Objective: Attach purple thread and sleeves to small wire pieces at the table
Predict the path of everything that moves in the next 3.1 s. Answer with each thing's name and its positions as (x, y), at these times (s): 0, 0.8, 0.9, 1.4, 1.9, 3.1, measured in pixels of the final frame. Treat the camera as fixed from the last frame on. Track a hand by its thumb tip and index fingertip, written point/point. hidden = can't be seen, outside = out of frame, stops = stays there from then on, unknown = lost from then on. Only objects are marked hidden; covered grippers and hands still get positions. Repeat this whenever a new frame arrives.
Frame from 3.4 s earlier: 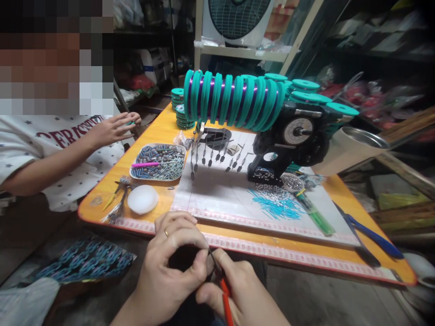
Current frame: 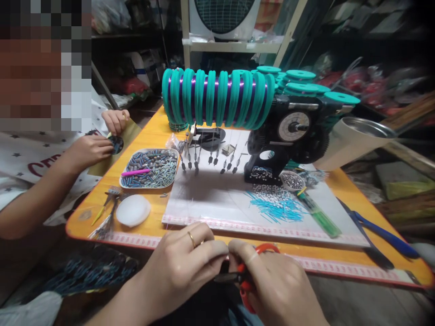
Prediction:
red-handled scissors: (244, 278) (254, 269) (253, 269) (249, 263) (241, 262) (251, 252)
left hand: (219, 251)/(228, 253) (216, 219)/(220, 224) (216, 219)/(220, 224) (218, 219)/(220, 226) (216, 219)/(223, 220) (207, 219)/(213, 225)
right hand: (246, 258)/(231, 246) (260, 260)/(239, 231) (260, 262)/(238, 231) (255, 257)/(236, 222) (250, 261)/(231, 224) (246, 264)/(229, 224)

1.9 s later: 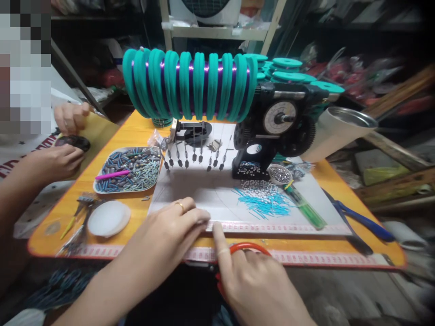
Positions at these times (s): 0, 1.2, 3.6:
red-handled scissors: (228, 264) (238, 253) (267, 290)
left hand: (201, 222)/(209, 222) (191, 222)/(198, 228) (212, 210)/(216, 213)
right hand: (237, 262)/(218, 225) (233, 265)/(216, 225) (235, 265)/(230, 225)

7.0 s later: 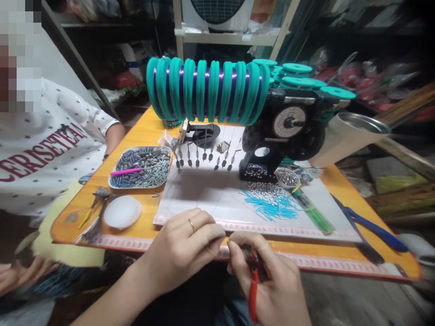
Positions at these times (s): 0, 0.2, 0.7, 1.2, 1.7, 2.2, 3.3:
red-handled scissors: (254, 274) (262, 280) (239, 265) (229, 266) (228, 267) (235, 264) (228, 302)
left hand: (217, 235)/(223, 237) (214, 220)/(217, 225) (215, 220)/(219, 225) (200, 221)/(207, 225) (200, 219)/(207, 224) (201, 219)/(207, 225) (196, 261)/(208, 275)
right hand: (236, 248)/(230, 247) (240, 252)/(236, 238) (242, 257)/(226, 221) (246, 265)/(225, 224) (245, 266)/(225, 224) (235, 262)/(221, 228) (188, 306)/(203, 278)

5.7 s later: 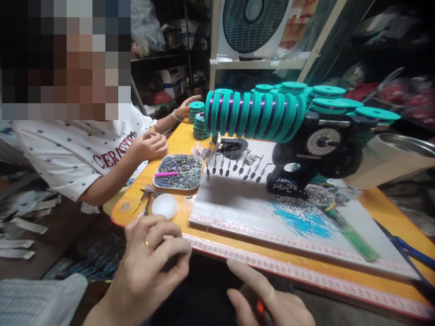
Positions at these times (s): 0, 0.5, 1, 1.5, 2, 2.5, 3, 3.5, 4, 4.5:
red-handled scissors: hidden hidden (301, 307) (296, 288) (286, 287) (280, 279) (262, 272) (265, 256) (268, 259) (270, 307)
left hand: (179, 242)/(190, 251) (204, 288)/(217, 309) (248, 260)/(263, 265) (241, 226)/(245, 230) (243, 225)/(249, 230) (242, 222)/(247, 228) (243, 223)/(248, 227) (231, 224)/(239, 228) (233, 223)/(237, 227) (233, 230)/(241, 237)

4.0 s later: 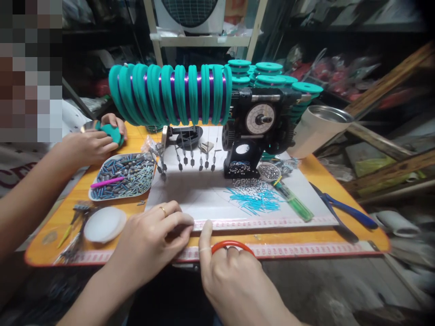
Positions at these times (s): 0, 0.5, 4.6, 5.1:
red-handled scissors: (224, 249) (230, 296) (218, 322) (232, 315)
left hand: (186, 223)/(192, 226) (181, 234)/(189, 240) (157, 261)/(149, 247) (172, 276)/(184, 259)
right hand: (220, 261)/(206, 224) (215, 300)/(205, 275) (180, 298)/(179, 283) (199, 284)/(194, 294)

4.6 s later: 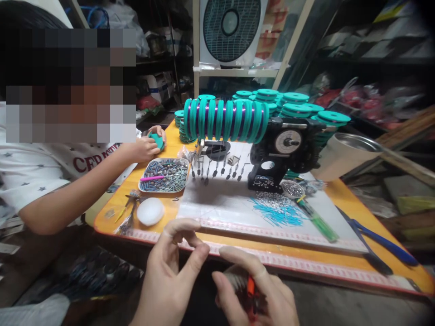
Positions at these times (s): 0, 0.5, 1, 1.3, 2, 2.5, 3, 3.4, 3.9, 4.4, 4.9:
red-handled scissors: (251, 292) (260, 295) (275, 277) (274, 273) (244, 265) (251, 250) (252, 250) (252, 252) (247, 254) (248, 254) (245, 274)
left hand: (199, 241)/(196, 227) (209, 256)/(224, 240) (233, 246)/(244, 249) (229, 225)/(233, 230) (226, 221)/(229, 227) (219, 220)/(225, 224) (218, 220)/(225, 224) (217, 220)/(223, 224) (216, 220)/(221, 226) stops
right hand: (218, 272)/(220, 257) (231, 267)/(227, 273) (246, 247)/(245, 256) (250, 248)/(245, 247) (257, 269)/(237, 226) (249, 263)/(231, 226) (247, 262)/(231, 225) (251, 263)/(234, 230) (248, 264)/(233, 229) (252, 267)/(232, 229) (237, 273)/(233, 235)

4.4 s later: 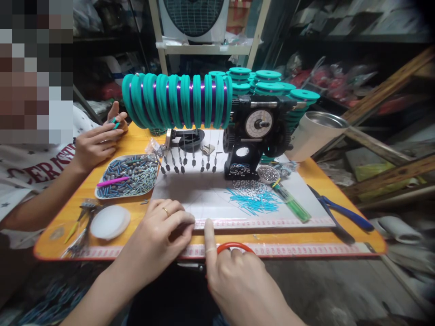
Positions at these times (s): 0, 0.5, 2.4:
red-handled scissors: (224, 252) (222, 272) (376, 206)
left hand: (187, 220)/(194, 226) (186, 223)/(191, 229) (174, 240)/(181, 235)
right hand: (228, 265)/(208, 226) (215, 271)/(208, 233) (374, 208)/(352, 180)

